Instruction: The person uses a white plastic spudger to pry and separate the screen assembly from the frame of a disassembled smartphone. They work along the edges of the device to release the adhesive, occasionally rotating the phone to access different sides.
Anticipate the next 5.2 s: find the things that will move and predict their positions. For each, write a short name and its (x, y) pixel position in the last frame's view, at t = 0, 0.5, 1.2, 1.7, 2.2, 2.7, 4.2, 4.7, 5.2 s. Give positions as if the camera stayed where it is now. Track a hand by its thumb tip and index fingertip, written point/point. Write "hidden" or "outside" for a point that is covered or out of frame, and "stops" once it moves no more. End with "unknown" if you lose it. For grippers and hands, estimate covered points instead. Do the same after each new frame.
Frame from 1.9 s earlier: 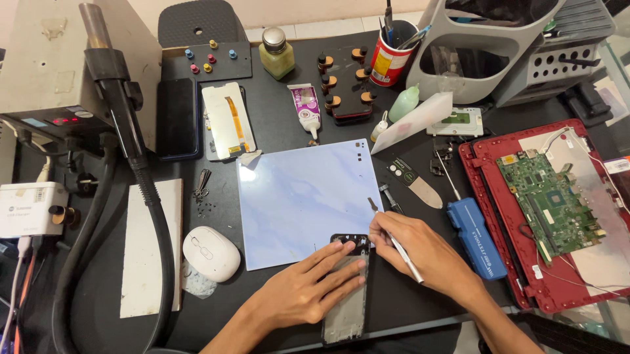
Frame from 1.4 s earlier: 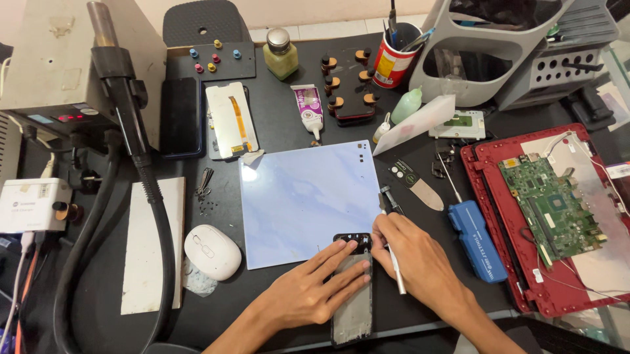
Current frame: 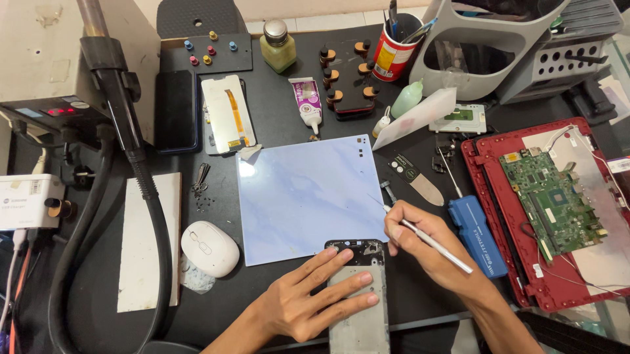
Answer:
disassembled smartphone frame: (357, 302) (358, 304) (355, 292) (354, 293) (354, 298) (351, 297) (311, 249) stops
white-handled spudger with flat blade: (425, 237) (422, 203) (407, 255) (405, 246) (427, 216) (432, 224) (381, 272) stops
left hand: (357, 301)/(374, 292) (355, 302)/(374, 295) (351, 289)/(370, 276) (350, 286)/(370, 275) (350, 293)/(368, 285) (350, 287)/(365, 275) (331, 266)/(328, 220) (330, 265)/(326, 218) (324, 268)/(324, 219)
right hand: (394, 231)/(397, 240) (398, 196)/(403, 189) (379, 245)/(377, 228) (383, 239)/(385, 225) (399, 207)/(408, 200) (405, 207)/(392, 195) (365, 266)/(369, 256) (366, 260)/(370, 250) (363, 257)/(366, 248)

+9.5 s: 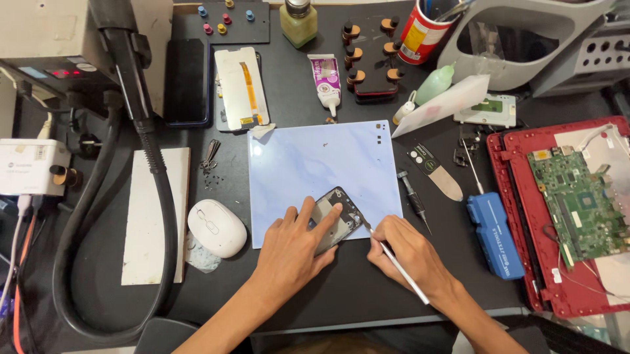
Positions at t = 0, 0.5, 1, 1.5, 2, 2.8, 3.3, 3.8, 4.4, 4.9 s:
white-handled spudger with flat blade: (393, 259) (387, 252) (386, 250) (384, 248) (379, 243) (381, 244) (385, 245) (381, 243) (378, 240) (386, 246)
right hand: (372, 242)/(381, 238) (369, 239)/(378, 233) (368, 236)/(377, 229) (368, 236)/(376, 230) (363, 232)/(370, 224) (364, 232)/(373, 226) (366, 232)/(375, 226) (365, 232)/(373, 227) (363, 228)/(370, 222) (367, 232)/(376, 227)

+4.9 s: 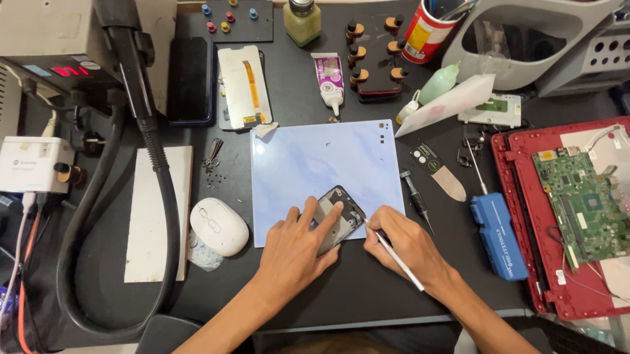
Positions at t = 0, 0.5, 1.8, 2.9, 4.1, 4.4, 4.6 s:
white-handled spudger with flat blade: (387, 247) (389, 250) (384, 245) (385, 246) (394, 258) (396, 246) (399, 251)

